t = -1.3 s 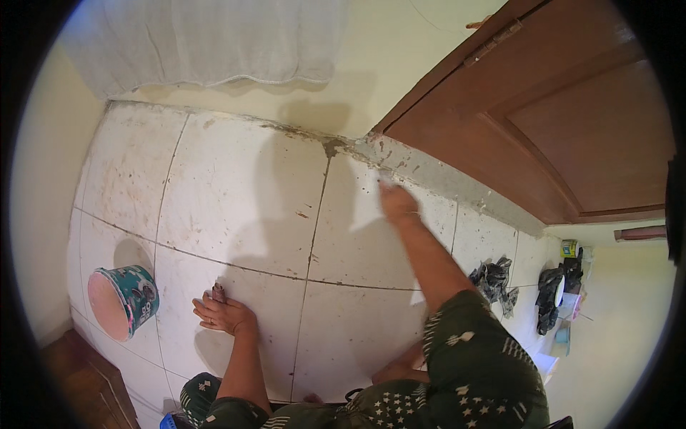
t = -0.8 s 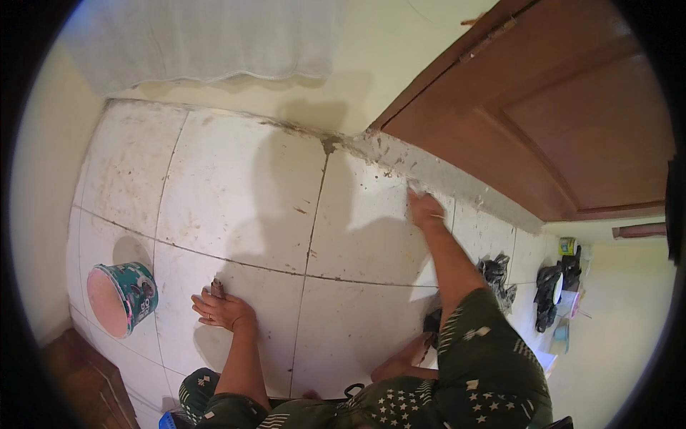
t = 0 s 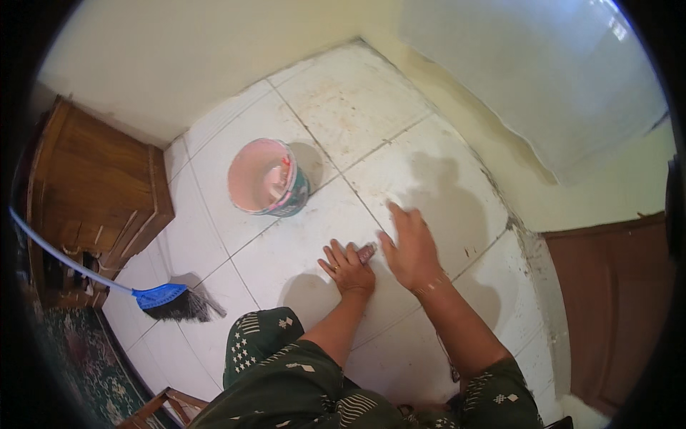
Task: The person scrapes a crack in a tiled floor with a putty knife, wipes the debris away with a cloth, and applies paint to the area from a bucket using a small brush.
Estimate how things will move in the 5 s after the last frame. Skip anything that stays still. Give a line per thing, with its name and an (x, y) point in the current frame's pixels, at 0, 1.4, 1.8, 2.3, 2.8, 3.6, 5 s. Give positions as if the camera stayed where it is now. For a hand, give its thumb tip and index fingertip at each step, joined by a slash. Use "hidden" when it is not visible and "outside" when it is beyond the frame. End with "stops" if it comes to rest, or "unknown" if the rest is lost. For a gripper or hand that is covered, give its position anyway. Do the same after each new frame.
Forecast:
teal paint bucket with pink interior: (268, 178) (429, 211) stops
small paint brush: (279, 177) (279, 177) (430, 225) (498, 260) (543, 329) (551, 332) (534, 296)
small brown-handled tool: (367, 252) (366, 252) (361, 251) (354, 250) (353, 250) (353, 250) (345, 240)
right hand: (384, 240)/(390, 211) (429, 211)/(439, 200) (462, 258)/(464, 252) (507, 296)/(502, 297) (537, 339)/(534, 345) (541, 338)/(540, 344) (530, 311)/(529, 311)

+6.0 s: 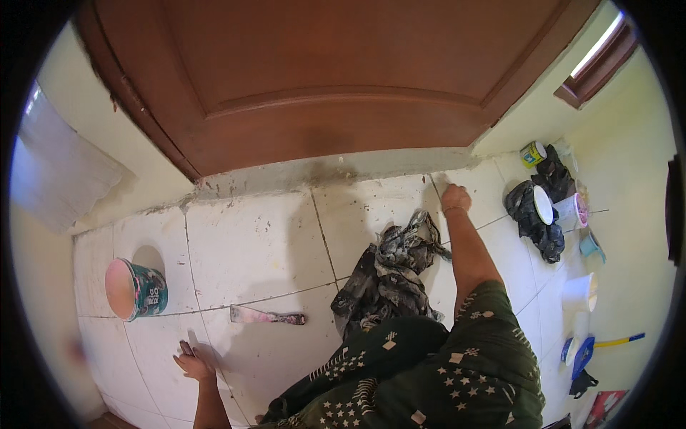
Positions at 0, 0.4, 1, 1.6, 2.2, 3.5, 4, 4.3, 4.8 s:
putty knife: (267, 316) (267, 316) (267, 316) (267, 316) (267, 316) (267, 316) (267, 316) (250, 314) (278, 265)
small paint brush: (445, 182) (326, 215) (318, 238) (320, 226) (374, 219) (213, 314) (119, 281) (135, 298) (135, 298)
small brown-handled tool: (187, 349) (199, 357) (197, 355) (196, 353) (204, 349) (193, 356) (125, 385) (181, 409) (199, 405)
left hand: (189, 351)/(182, 355) (228, 356)/(190, 355) unknown
right hand: (435, 190)/(435, 191) (357, 217)/(354, 213) (353, 226)/(357, 225) (331, 246)/(334, 241) (373, 233)/(376, 233) (212, 315)/(213, 311) (116, 280)/(118, 263) (267, 326)/(251, 304) (288, 281)/(280, 263)

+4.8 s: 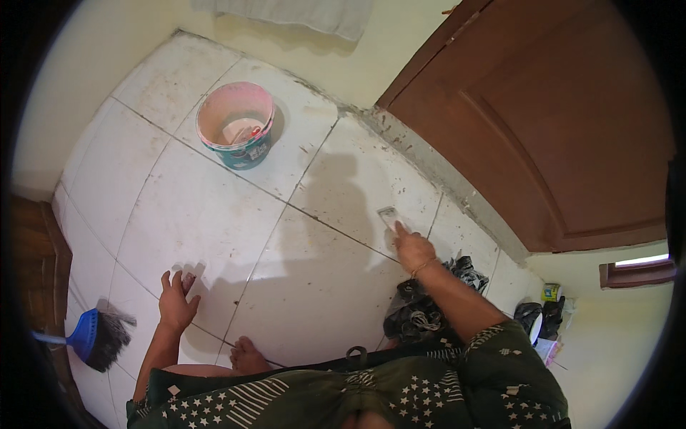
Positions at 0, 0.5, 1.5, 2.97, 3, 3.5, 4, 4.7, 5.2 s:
putty knife: (394, 225) (397, 228) (403, 214) (402, 205) (400, 207) (457, 220) (443, 217) (464, 217) (430, 196)
small brown-handled tool: (188, 282) (206, 293) (207, 294) stops
left hand: (197, 301)/(178, 273) (218, 314)/(194, 276) (217, 312)/(194, 277) (222, 314)/(200, 284) (222, 313)/(201, 282) stops
right hand: (396, 244)/(397, 225) (407, 228)/(409, 214) (412, 218)/(413, 201) (409, 213)/(412, 210) (413, 212)/(416, 209) (425, 200)/(434, 194) (403, 191)/(417, 198) (424, 192)/(430, 199) (399, 177)/(406, 183)

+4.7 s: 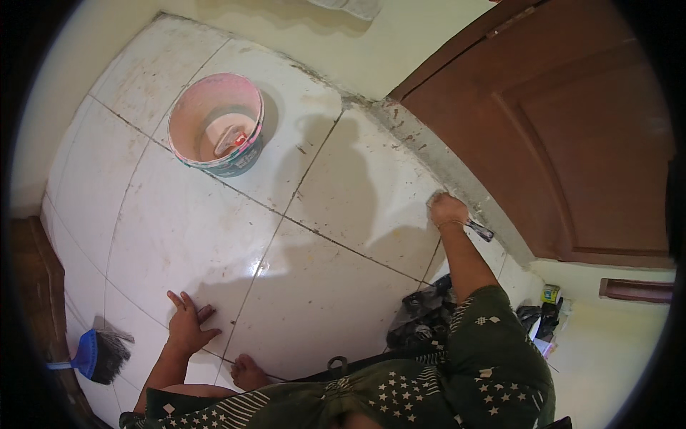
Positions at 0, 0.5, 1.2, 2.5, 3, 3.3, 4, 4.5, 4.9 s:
putty knife: (473, 225) (439, 201) (463, 218) (458, 216) (464, 208) (463, 210) (431, 218) (442, 212) (397, 192)
left hand: (217, 334)/(188, 296) (213, 332)/(187, 294) (216, 330)/(187, 293) (213, 332)/(185, 294) (213, 330)/(180, 291) (212, 329)/(181, 290) (213, 330)/(180, 291) (213, 330)/(183, 291) (201, 317)/(193, 290)
right hand: (431, 194)/(437, 201) (405, 178)/(411, 184) (422, 183)/(427, 190) (414, 196)/(420, 198) (418, 194)/(424, 198) (418, 194)/(422, 199) (401, 198)/(406, 203) (408, 176)/(412, 184) (375, 161)/(380, 166)

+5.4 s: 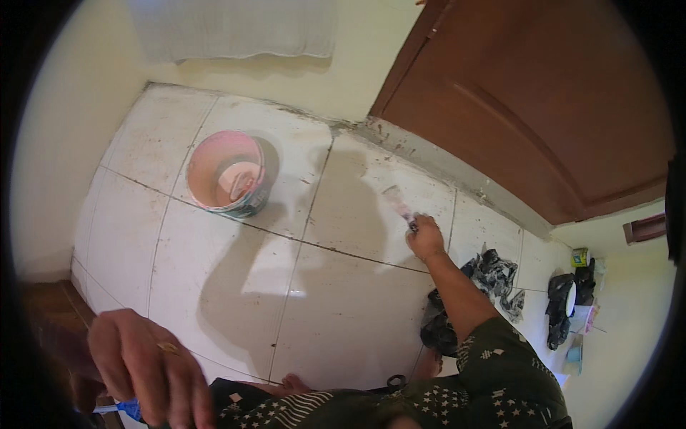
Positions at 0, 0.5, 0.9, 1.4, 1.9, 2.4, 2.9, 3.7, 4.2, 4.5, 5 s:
putty knife: (402, 209) (417, 186) (421, 221) (384, 203) (388, 169) (335, 214) (395, 175) (363, 183) (407, 179) (439, 196) (445, 178)
small brown-handled tool: (66, 345) (86, 375) (233, 259) (279, 264) (281, 265) (274, 266) (282, 263) stops
right hand: (411, 233)/(414, 217) (424, 205)/(420, 195) (428, 239)/(428, 226) (392, 220)/(395, 208) (392, 194)/(394, 178) (355, 218)/(351, 196) (385, 207)/(386, 185) (382, 194)/(383, 174) (421, 192)/(414, 174) (414, 194)/(433, 195) (407, 173)/(427, 171)

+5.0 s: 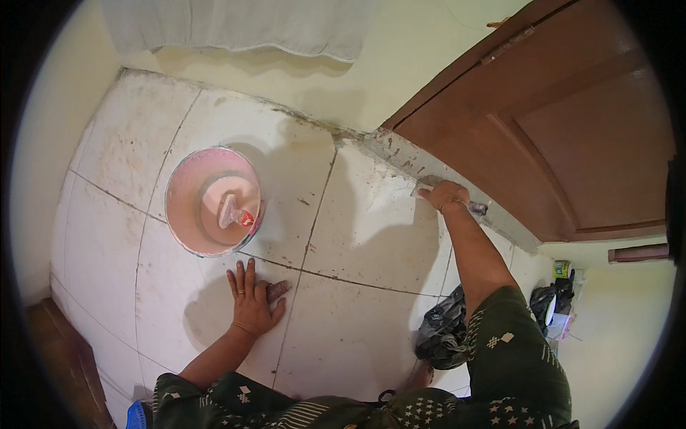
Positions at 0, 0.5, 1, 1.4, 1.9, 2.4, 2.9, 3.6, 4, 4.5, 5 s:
putty knife: (450, 198) (434, 188) (401, 185) (435, 198) (433, 211) (425, 202) (408, 187) (412, 209) (385, 225) (361, 164) (365, 159)
right hand: (410, 190)/(430, 187) (403, 182)/(424, 183) (371, 171)/(394, 176) (401, 185)/(423, 185) (400, 185)/(418, 195) (393, 175)/(411, 186) (381, 167)/(396, 177) (377, 177)/(392, 186) (337, 222)/(359, 216) (307, 199)/(330, 186) (301, 185)/(327, 178)

